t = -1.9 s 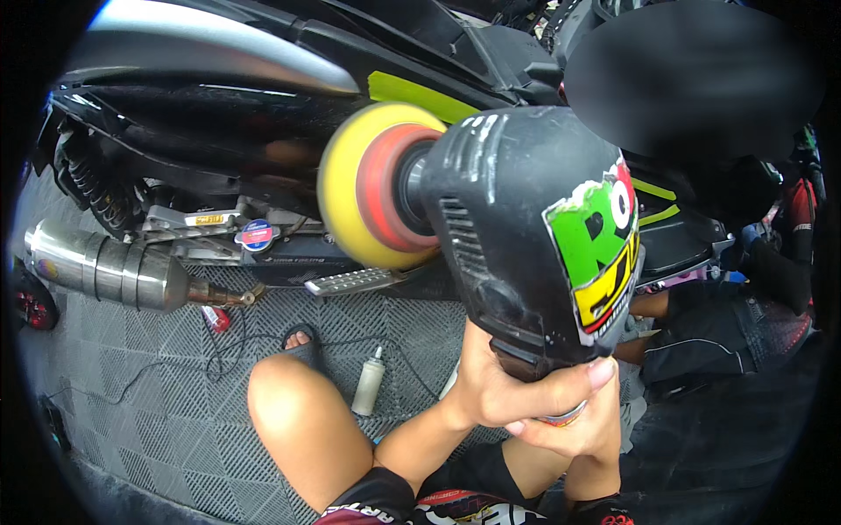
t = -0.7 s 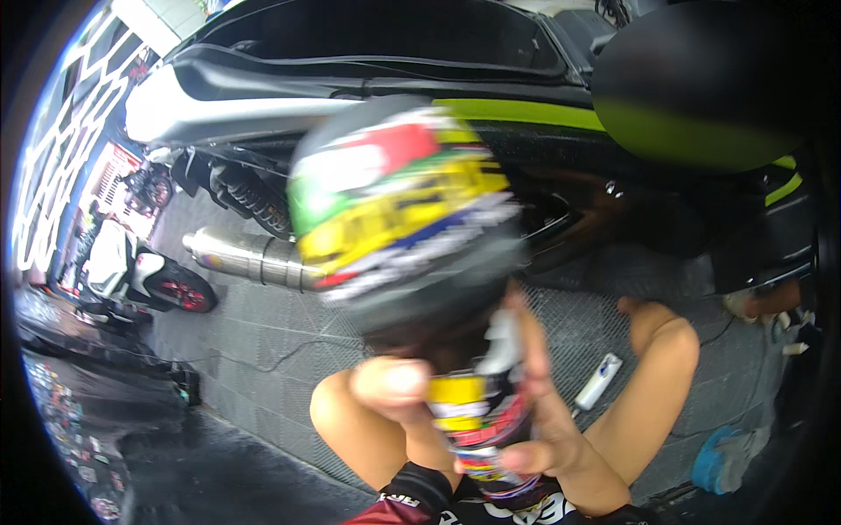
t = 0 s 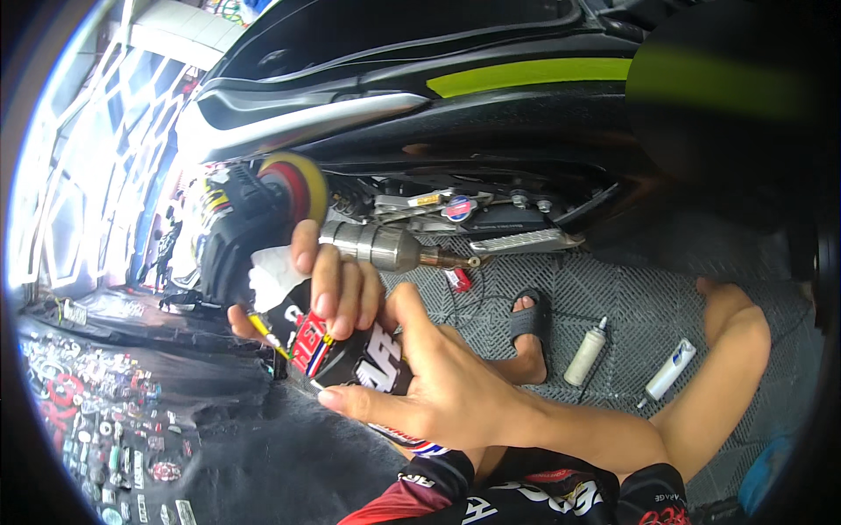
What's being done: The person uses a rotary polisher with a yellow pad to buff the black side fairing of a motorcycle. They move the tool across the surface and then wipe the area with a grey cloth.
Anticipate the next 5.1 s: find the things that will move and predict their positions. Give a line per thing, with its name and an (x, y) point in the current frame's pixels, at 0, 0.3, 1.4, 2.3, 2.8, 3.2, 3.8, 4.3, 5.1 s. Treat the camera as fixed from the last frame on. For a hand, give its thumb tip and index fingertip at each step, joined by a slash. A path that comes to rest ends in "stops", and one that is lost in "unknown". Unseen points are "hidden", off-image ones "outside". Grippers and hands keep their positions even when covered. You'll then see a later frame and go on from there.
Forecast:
black stickered rotary polisher with yellow pad: (279, 278) (309, 300) (528, 252) (619, 234) (734, 240) (709, 208) hidden (805, 179) (645, 107)
left hand: (234, 334)/(312, 270) (253, 351)/(332, 288) (528, 291)/(598, 282) (653, 311)/(662, 245) (768, 254)/(756, 247) (749, 264)/(743, 243) unknown
right hand: (332, 408)/(367, 333) (381, 449)/(409, 366) (601, 396)/(535, 355) (674, 367)/(601, 339) (753, 329)/(658, 327) (685, 387)/(695, 306) unknown

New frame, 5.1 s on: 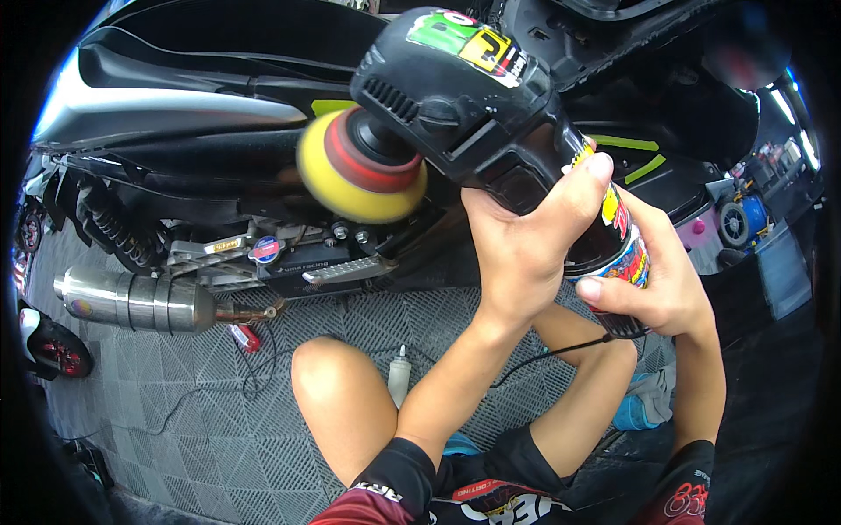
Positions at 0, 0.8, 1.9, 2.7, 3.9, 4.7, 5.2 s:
black stickered rotary polisher with yellow pad: (506, 144) (544, 197) (493, 264) (519, 240) (518, 231) (263, 261) (299, 263)
left hand: (589, 169)/(577, 136) (591, 233)/(590, 204) (528, 297)/(511, 251) (530, 304)/(516, 251) (527, 301)/(525, 250) (301, 355)/(294, 236) (359, 354)/(360, 234)
right hand: (582, 293)/(576, 213) (569, 309)/(578, 256) (477, 305)/(493, 284) (474, 309)/(494, 268) (476, 307)/(491, 279) (373, 326)/(370, 258) (388, 327)/(395, 269)

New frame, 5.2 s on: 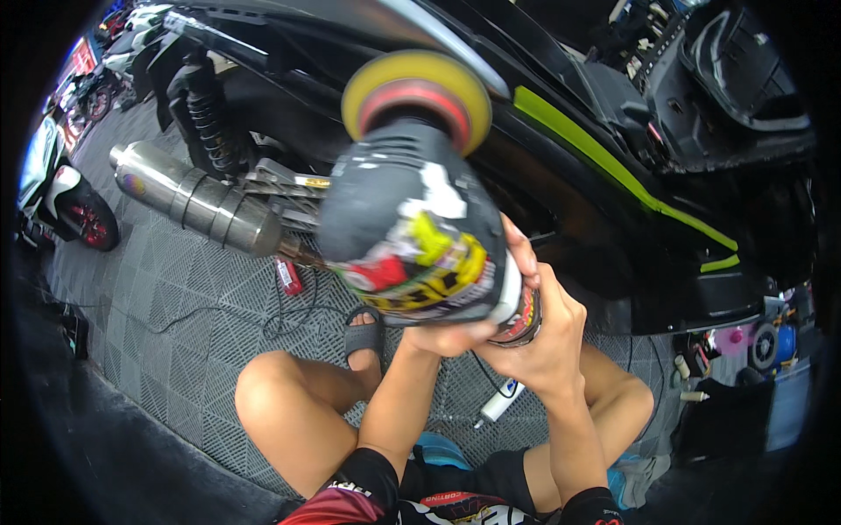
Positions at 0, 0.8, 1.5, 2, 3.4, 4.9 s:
black stickered rotary polisher with yellow pad: (427, 230) (540, 283) (650, 285) (634, 299) (535, 309) (443, 312)
left hand: (476, 344)/(515, 229) (581, 324)/(565, 255) (656, 329)/(647, 311) (634, 344)/(629, 319) (556, 367)/(556, 325) (461, 368)/(465, 320)
right hand: (477, 325)/(511, 273) (518, 383)/(565, 316) (605, 364)/(622, 336) (572, 351)/(587, 334) (503, 378)/(534, 347) (391, 374)/(398, 359)

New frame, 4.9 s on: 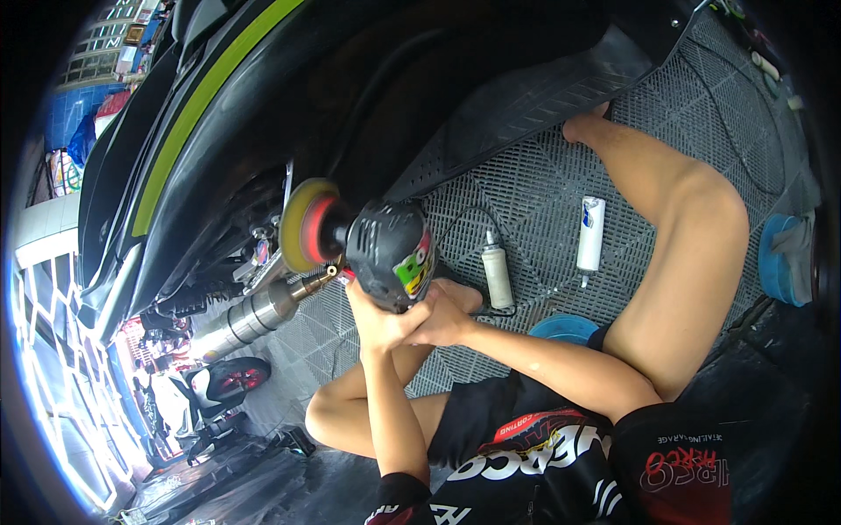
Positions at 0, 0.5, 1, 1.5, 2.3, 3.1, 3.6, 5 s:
black stickered rotary polisher with yellow pad: (384, 256) (466, 117) (464, 125) (470, 134) (522, 102) (576, 63) (594, 53) outside
left hand: (428, 295)/(399, 250) (489, 181)/(465, 144) (491, 185)/(463, 146) (496, 182)/(463, 148) (549, 148)/(527, 111) (611, 113)/(577, 86) (629, 98)/(595, 84) outside/(553, 0)
right hand: (392, 334)/(394, 315) (406, 226)/(418, 182) (394, 243)/(402, 207) (396, 252)/(393, 210) (461, 198)/(474, 161) (527, 170)/(534, 148) (548, 170)/(551, 160) (565, 166)/(573, 109)

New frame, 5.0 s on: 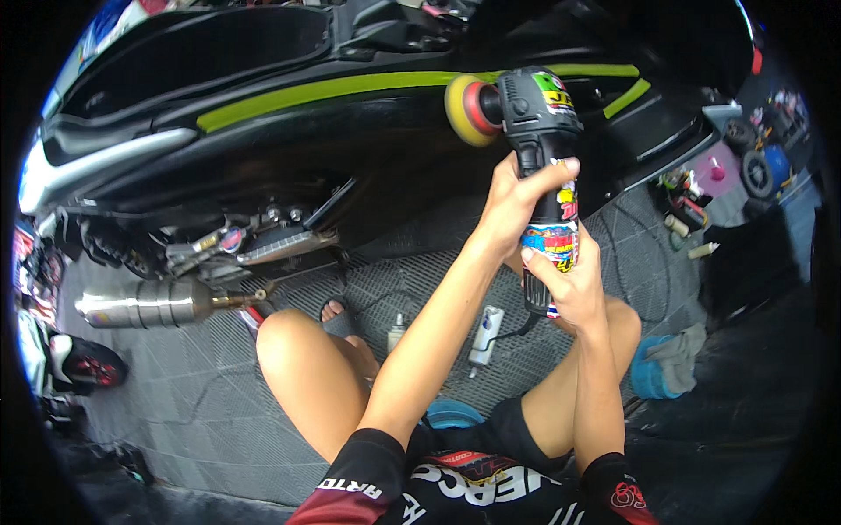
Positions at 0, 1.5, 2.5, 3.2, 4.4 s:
black stickered rotary polisher with yellow pad: (543, 147) (578, 169) (485, 183) (479, 178) (518, 130)
left hand: (570, 170)/(561, 172) (598, 211)/(588, 182) (516, 234)/(521, 202) (490, 198)/(497, 188) (543, 190)/(534, 170)
right hand: (527, 259)/(539, 230) (550, 285)/(583, 243) (505, 323)/(498, 258) (520, 281)/(474, 254) (527, 234)/(516, 193)

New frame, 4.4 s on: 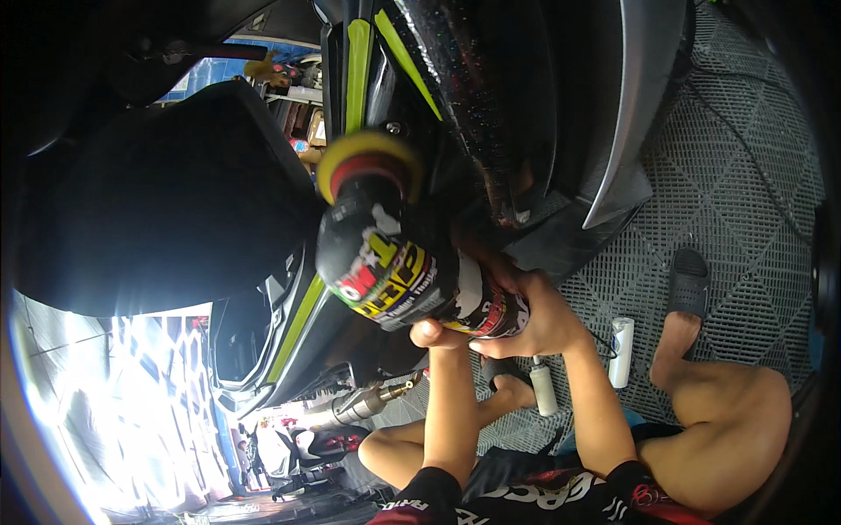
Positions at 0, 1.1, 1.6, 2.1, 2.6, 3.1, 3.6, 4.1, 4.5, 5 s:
black stickered rotary polisher with yellow pad: (401, 256) (434, 231) (444, 232) (438, 265) (403, 278) (425, 268) (429, 306) (392, 313) (369, 290) (323, 263)
left hand: (433, 335)/(465, 262) (473, 318)/(479, 244) (492, 308)/(478, 242) (475, 320)/(473, 270) (391, 337)/(464, 271) (402, 305)/(471, 262) (417, 345)/(446, 312) (393, 384)/(399, 325) (350, 340)/(369, 302) (283, 284)/(309, 228)
right hand: (480, 352)/(478, 286) (487, 341)/(479, 266) (484, 342)/(466, 270) (482, 351)/(468, 297) (456, 360)/(464, 286) (458, 350)/(467, 314) (502, 366)/(497, 357) (462, 401)/(472, 345) (426, 397)/(448, 329) (338, 378)/(365, 295)

